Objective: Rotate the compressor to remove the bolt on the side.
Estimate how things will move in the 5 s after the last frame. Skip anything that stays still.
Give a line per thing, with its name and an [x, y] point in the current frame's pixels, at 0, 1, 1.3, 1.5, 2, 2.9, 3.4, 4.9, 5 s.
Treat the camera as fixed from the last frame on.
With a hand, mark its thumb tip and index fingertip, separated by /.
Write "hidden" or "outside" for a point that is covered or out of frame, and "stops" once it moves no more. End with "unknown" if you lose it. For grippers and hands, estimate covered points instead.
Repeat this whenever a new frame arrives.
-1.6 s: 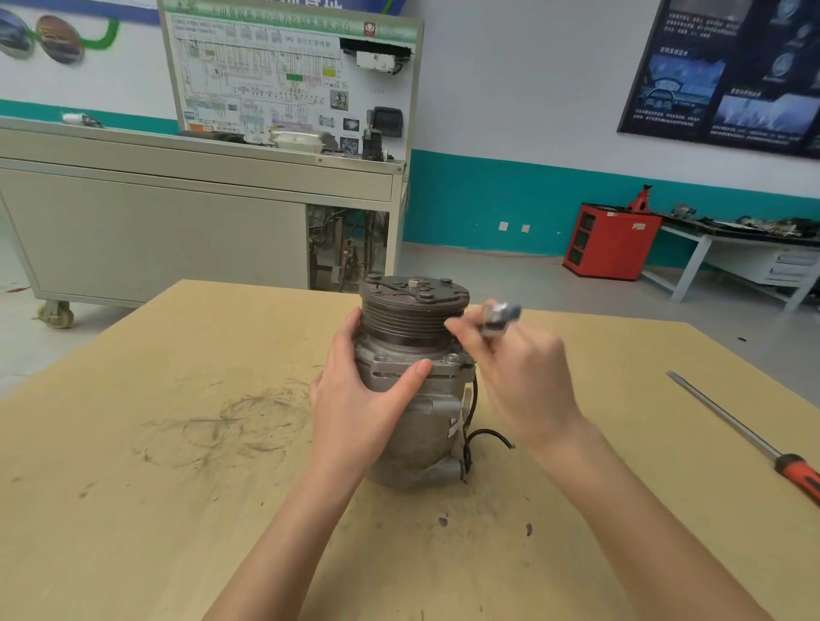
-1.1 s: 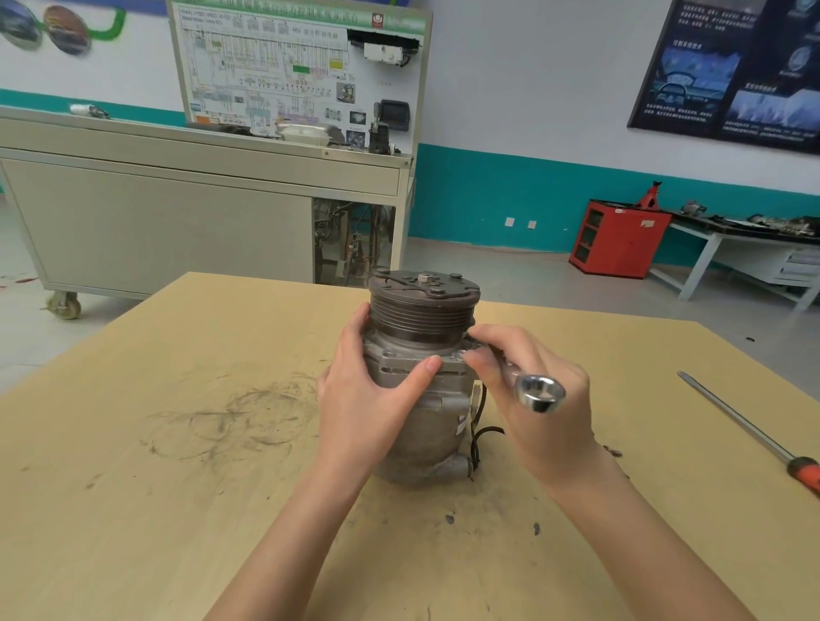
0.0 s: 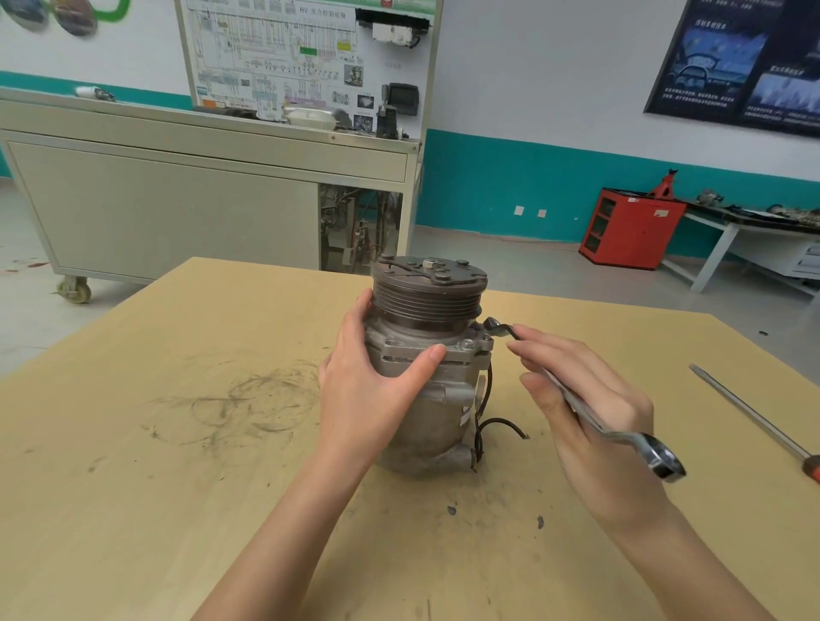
silver offset ring wrench: [570, 397] [590, 376] [588, 349] [562, 334] [534, 282] [555, 236] [537, 278] [592, 249] [579, 262]
right hand: [525, 360]/[507, 345] [559, 322]/[522, 324] [557, 299]/[519, 305] [503, 286]/[499, 321] [518, 260]/[506, 287] [509, 233]/[504, 258] [484, 283]/[499, 296] [591, 197]/[550, 250] [536, 241]/[521, 285]

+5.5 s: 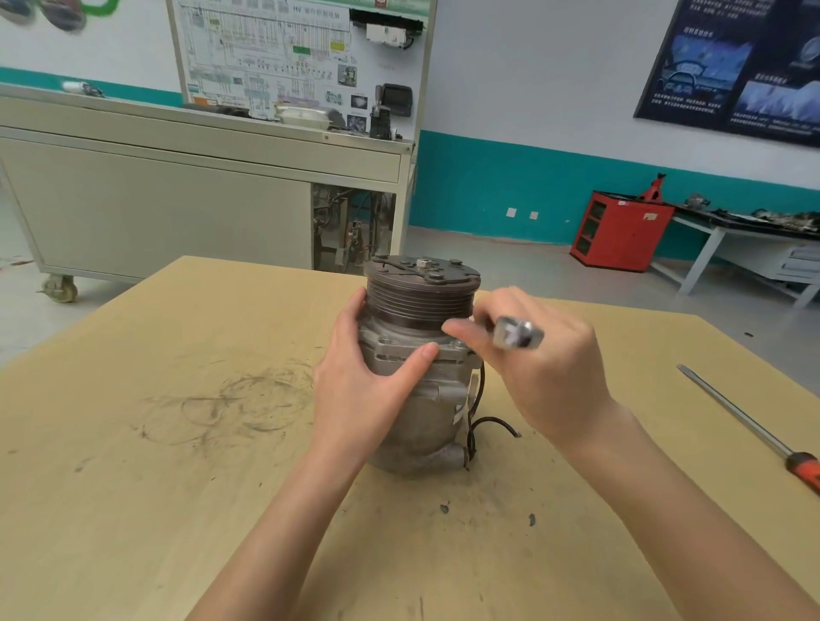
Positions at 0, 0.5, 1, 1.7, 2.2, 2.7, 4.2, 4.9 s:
silver offset ring wrench: [509, 333] [548, 299] [541, 273] [528, 342] [524, 302] [562, 264] [533, 299] [600, 274]
right hand: [451, 312]/[484, 322] [546, 283]/[539, 285] [564, 237]/[521, 263] [483, 322]/[496, 325] [522, 283]/[522, 296] [578, 224]/[536, 263] [536, 281]/[525, 290] [594, 243]/[554, 267]

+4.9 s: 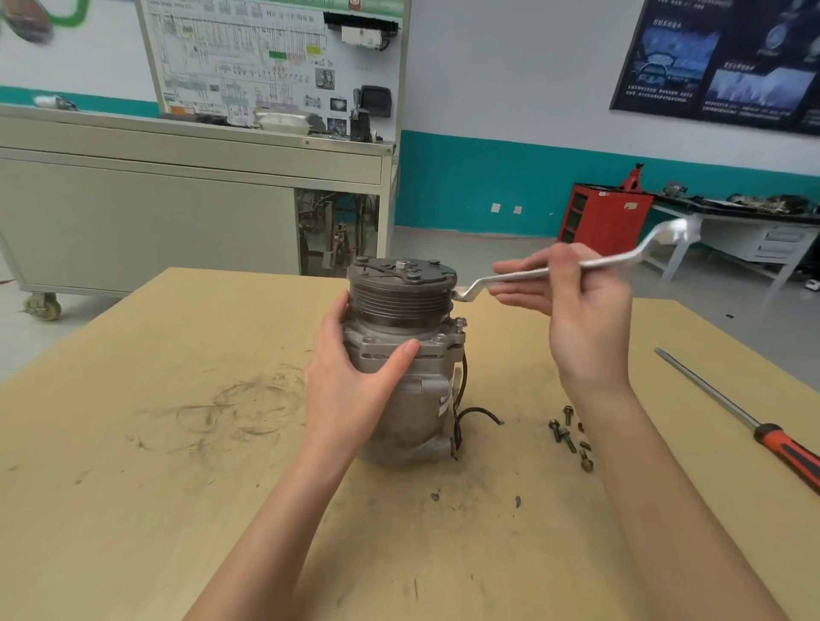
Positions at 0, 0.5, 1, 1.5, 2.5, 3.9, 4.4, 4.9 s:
silver offset ring wrench: [564, 268] [545, 338] [534, 361] [532, 353] [462, 294] [514, 305] [535, 251] [521, 301]
right hand: [557, 239]/[522, 263] [516, 310]/[494, 303] [511, 329]/[489, 325] [503, 328]/[485, 326] [448, 275]/[431, 291] [519, 295]/[522, 301] [549, 217]/[516, 250] [494, 288]/[486, 296]

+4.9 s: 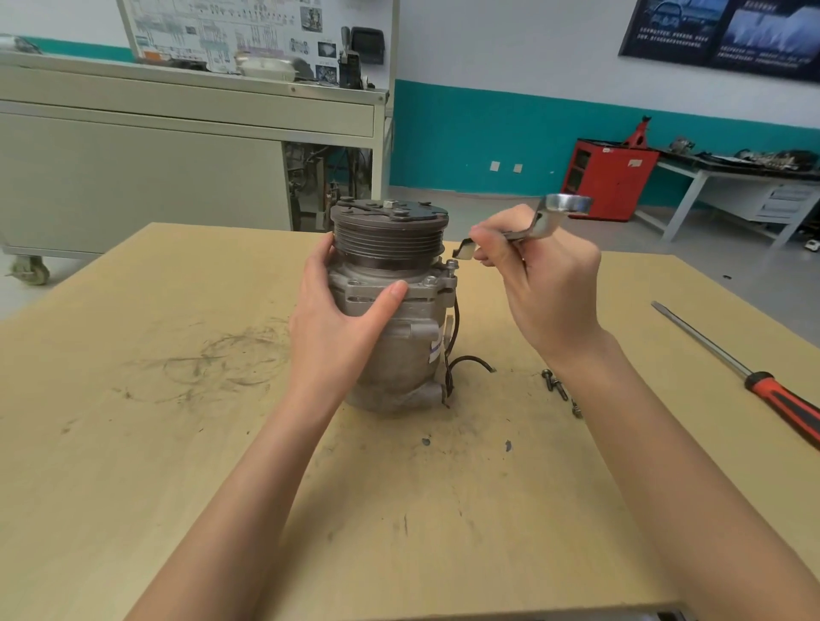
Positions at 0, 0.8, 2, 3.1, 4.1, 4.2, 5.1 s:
silver offset ring wrench: [515, 236] [499, 235] [480, 210] [479, 237] [543, 270] [549, 238] [507, 193]
right hand: [485, 219]/[478, 234] [500, 214]/[501, 229] [428, 208]/[452, 224] [482, 215]/[475, 225] [524, 230]/[489, 256] [542, 220]/[521, 235] [470, 203]/[474, 219]

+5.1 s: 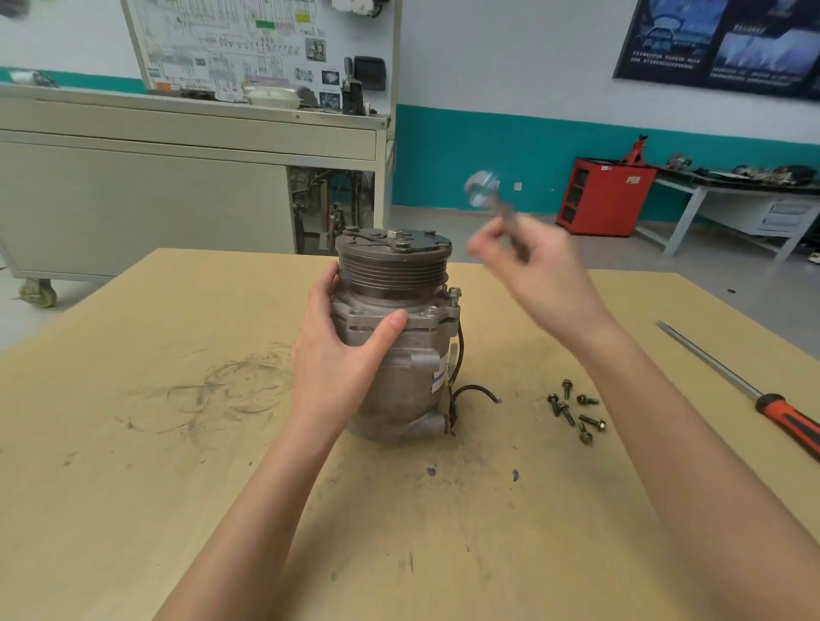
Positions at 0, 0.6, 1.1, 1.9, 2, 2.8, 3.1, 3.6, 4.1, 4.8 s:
silver offset ring wrench: [509, 224] [487, 280] [489, 274] [602, 376] [596, 379] [580, 284] [573, 271] [521, 278] [445, 317] [366, 330]
dark metal flange bolt: [455, 296] [451, 297] [451, 294] [584, 407] [581, 408] [566, 410] stops
left hand: [404, 312]/[341, 254] [403, 312]/[343, 258] [406, 310]/[343, 256] [405, 313]/[342, 260] [404, 313]/[341, 259] [401, 326]/[345, 243] [408, 321]/[332, 242] [423, 321]/[316, 263] [425, 320]/[320, 263] [402, 317]/[325, 267]
right hand: [472, 233]/[476, 249] [450, 289]/[447, 292] [445, 280]/[456, 288] [573, 395]/[595, 402] [566, 393]/[591, 401] [577, 250]/[519, 273] [548, 258]/[522, 266] [482, 261]/[474, 272] [438, 294]/[451, 307] [399, 292]/[397, 318]

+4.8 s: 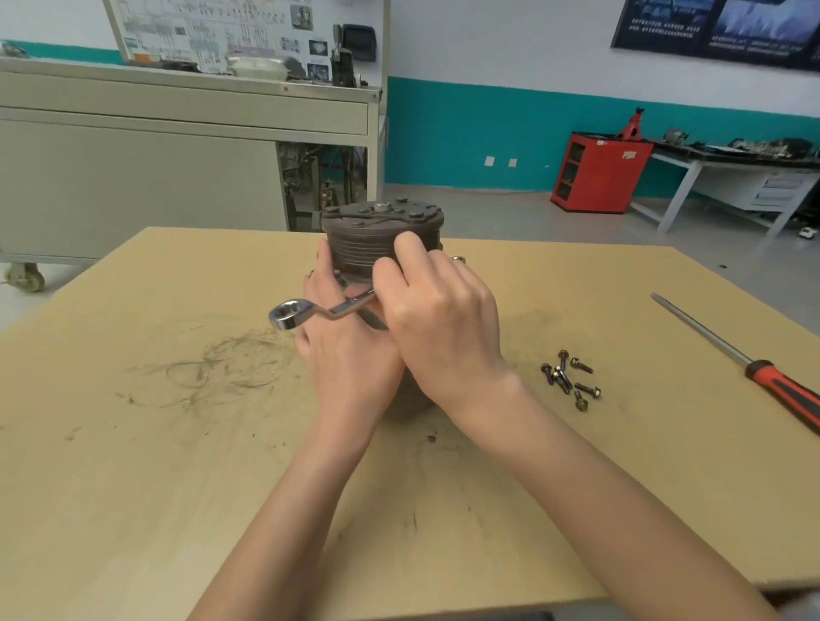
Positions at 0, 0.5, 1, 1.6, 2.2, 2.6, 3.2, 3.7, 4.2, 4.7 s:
silver offset ring wrench: [365, 297] [364, 290] [417, 292] [565, 265] [452, 236] [484, 225] [522, 167] [380, 282] [477, 324] [525, 231]
left hand: [401, 285]/[321, 235] [400, 283]/[322, 229] [421, 280]/[329, 229] [422, 289]/[322, 238] [425, 288]/[323, 234] [424, 286]/[323, 236] [419, 286]/[318, 235] [413, 287]/[323, 237] [424, 284]/[323, 236] [422, 287]/[323, 236]
right hand: [399, 257]/[397, 285] [389, 263]/[396, 281] [401, 255]/[429, 279] [538, 243]/[510, 260] [434, 214]/[421, 227] [490, 190]/[461, 223] [473, 152]/[476, 213] [362, 248]/[413, 259] [447, 264]/[444, 289] [512, 213]/[485, 238]

